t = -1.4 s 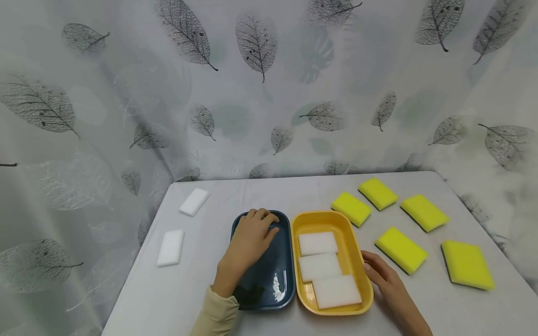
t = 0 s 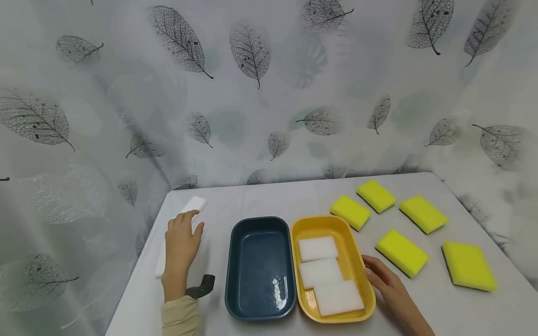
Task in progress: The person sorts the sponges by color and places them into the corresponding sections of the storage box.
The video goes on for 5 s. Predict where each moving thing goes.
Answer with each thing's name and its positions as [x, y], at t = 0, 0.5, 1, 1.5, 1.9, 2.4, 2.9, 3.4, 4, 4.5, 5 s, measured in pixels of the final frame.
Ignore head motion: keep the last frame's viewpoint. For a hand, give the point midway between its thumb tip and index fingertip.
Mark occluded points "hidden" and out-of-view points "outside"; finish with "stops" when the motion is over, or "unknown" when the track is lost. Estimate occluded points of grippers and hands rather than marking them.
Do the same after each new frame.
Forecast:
white sponge: [162, 260] [167, 255] [170, 250] [171, 250] [180, 246] [206, 236] [238, 231] [272, 231] [302, 234] [318, 241] [326, 248]
left hand: [202, 218] [177, 234] [171, 246] [171, 253] [178, 247] [206, 239] [238, 234] [272, 235] [304, 238] [319, 245] [325, 255]

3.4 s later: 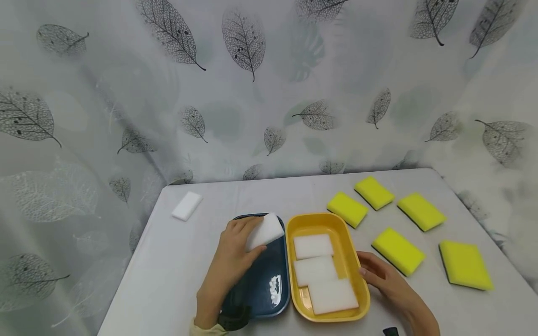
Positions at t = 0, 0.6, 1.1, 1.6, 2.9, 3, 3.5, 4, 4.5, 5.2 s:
white sponge: [265, 231] [296, 234] [313, 241] [321, 248] [317, 251] [317, 250] [313, 252] stops
left hand: [266, 234] [299, 238] [315, 244] [321, 255] [314, 261] [314, 262] [316, 257] [286, 225] [252, 207] [201, 201]

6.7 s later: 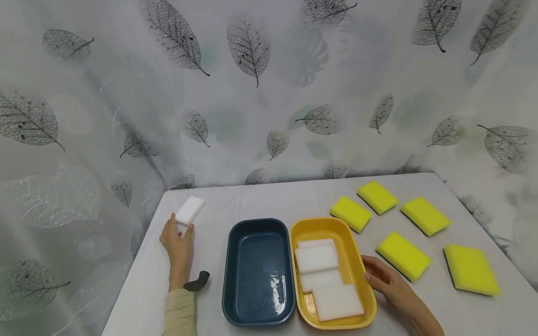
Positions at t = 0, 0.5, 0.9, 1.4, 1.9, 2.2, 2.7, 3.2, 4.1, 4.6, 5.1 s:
white sponge: [189, 210] [190, 209] [192, 208] [188, 214] [185, 215] [190, 216] [199, 212] [212, 204] [257, 210] [276, 218] [299, 231]
left hand: [184, 221] [192, 222] [193, 222] [185, 222] [177, 224] [180, 223] [189, 218] [201, 211] [244, 211] [262, 218] [284, 229]

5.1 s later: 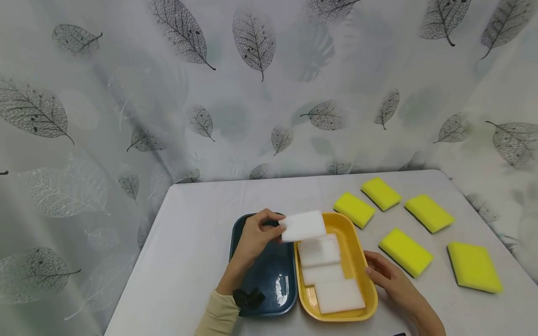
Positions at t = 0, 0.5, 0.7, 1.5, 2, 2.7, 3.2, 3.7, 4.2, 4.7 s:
white sponge: [303, 226] [326, 247] [337, 260] [334, 286] stops
left hand: [288, 224] [308, 243] [315, 254] [319, 276] [315, 277] [300, 258] [250, 243] [231, 244] [233, 247] [234, 250]
right hand: [362, 258] [362, 258] [363, 258] [362, 258] [362, 258] [371, 256] [394, 249] [406, 245] [403, 252] [404, 253]

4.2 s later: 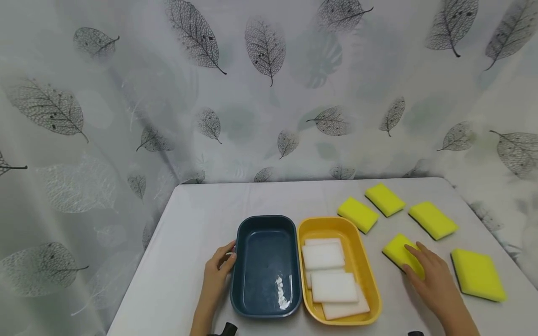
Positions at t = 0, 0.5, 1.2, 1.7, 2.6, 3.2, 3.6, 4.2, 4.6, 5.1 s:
yellow scouring sponge: [408, 258] [406, 257] [404, 250] [375, 234] [310, 243] [283, 264] [275, 282] [269, 294] stops
right hand: [408, 257] [408, 258] [404, 251] [376, 237] [310, 249] [283, 272] [276, 290] [268, 299] [268, 302] unknown

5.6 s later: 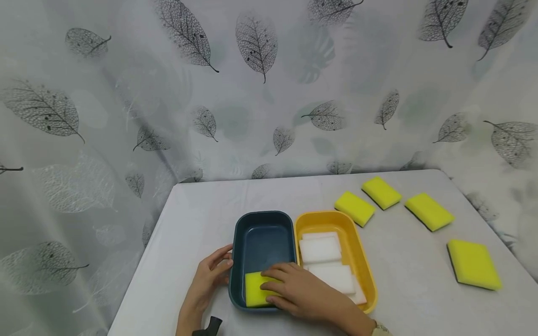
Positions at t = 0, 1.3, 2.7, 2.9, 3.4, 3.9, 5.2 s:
yellow scouring sponge: [355, 208] [355, 208] [355, 208] [354, 208] [354, 207] [356, 208] [347, 199]
right hand: [265, 295] [327, 226] [369, 209] [367, 212] [367, 213] [372, 212] [366, 204]

